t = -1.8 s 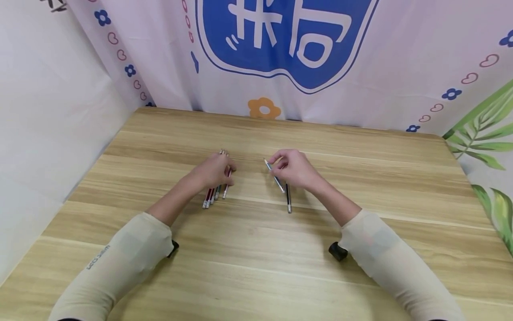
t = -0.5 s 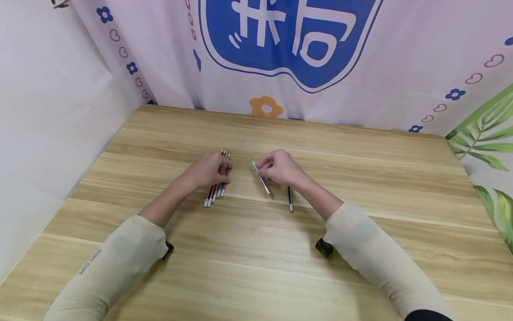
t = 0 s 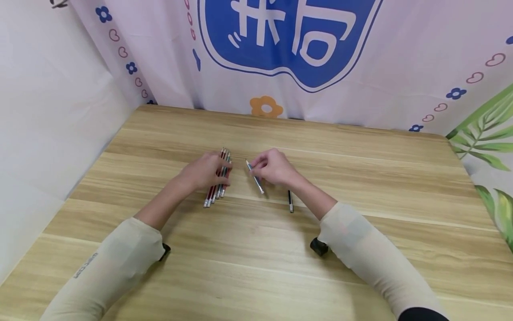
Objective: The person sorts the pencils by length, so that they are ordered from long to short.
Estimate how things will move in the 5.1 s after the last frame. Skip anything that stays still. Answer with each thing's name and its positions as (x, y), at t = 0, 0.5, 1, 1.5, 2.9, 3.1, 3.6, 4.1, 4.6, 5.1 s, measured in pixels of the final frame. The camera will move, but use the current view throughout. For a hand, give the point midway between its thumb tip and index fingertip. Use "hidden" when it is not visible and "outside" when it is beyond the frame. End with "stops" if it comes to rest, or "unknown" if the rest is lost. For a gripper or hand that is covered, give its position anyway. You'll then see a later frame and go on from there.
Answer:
teal striped pencil: (255, 177) (254, 176) (249, 177) (244, 176) (237, 177) stops
right hand: (243, 172) (243, 171) (237, 171) (233, 171) (227, 171) stops

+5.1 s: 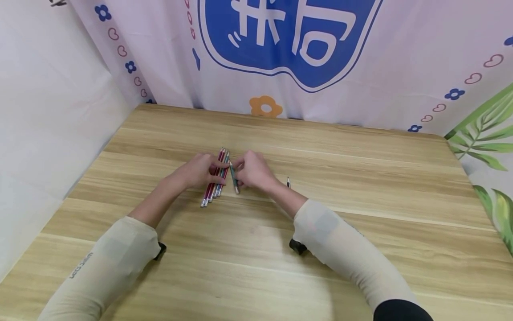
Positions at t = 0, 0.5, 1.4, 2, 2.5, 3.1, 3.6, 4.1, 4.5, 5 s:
short black pencil: (289, 185) (289, 185) (289, 185) (289, 185) (289, 185) (289, 185) (296, 195) stops
right hand: (228, 172) (228, 174) (225, 176) (235, 171) (252, 171) (270, 175) (279, 183) stops

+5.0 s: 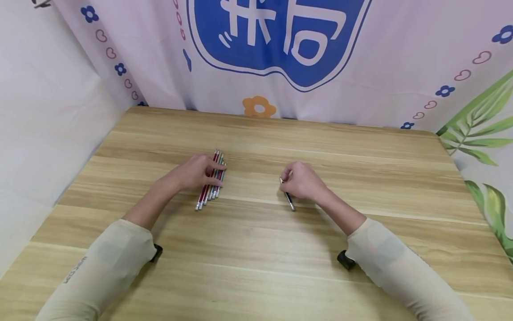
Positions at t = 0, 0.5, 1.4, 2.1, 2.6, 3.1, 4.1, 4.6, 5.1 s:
short black pencil: (288, 195) (285, 190) (274, 173) (271, 170) (260, 170) (255, 169) (247, 176) (241, 177) (239, 176)
right hand: (276, 185) (272, 181) (264, 165) (259, 165) (250, 167) (244, 166) (235, 171) (231, 173) (228, 172)

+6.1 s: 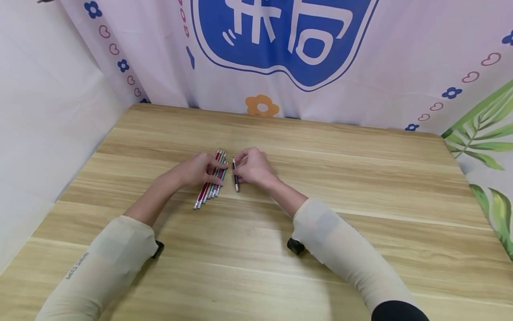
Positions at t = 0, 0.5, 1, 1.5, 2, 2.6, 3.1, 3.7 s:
right hand: (227, 168) (226, 168) (227, 169) (228, 168) (227, 172) (225, 174) (225, 179) (223, 183)

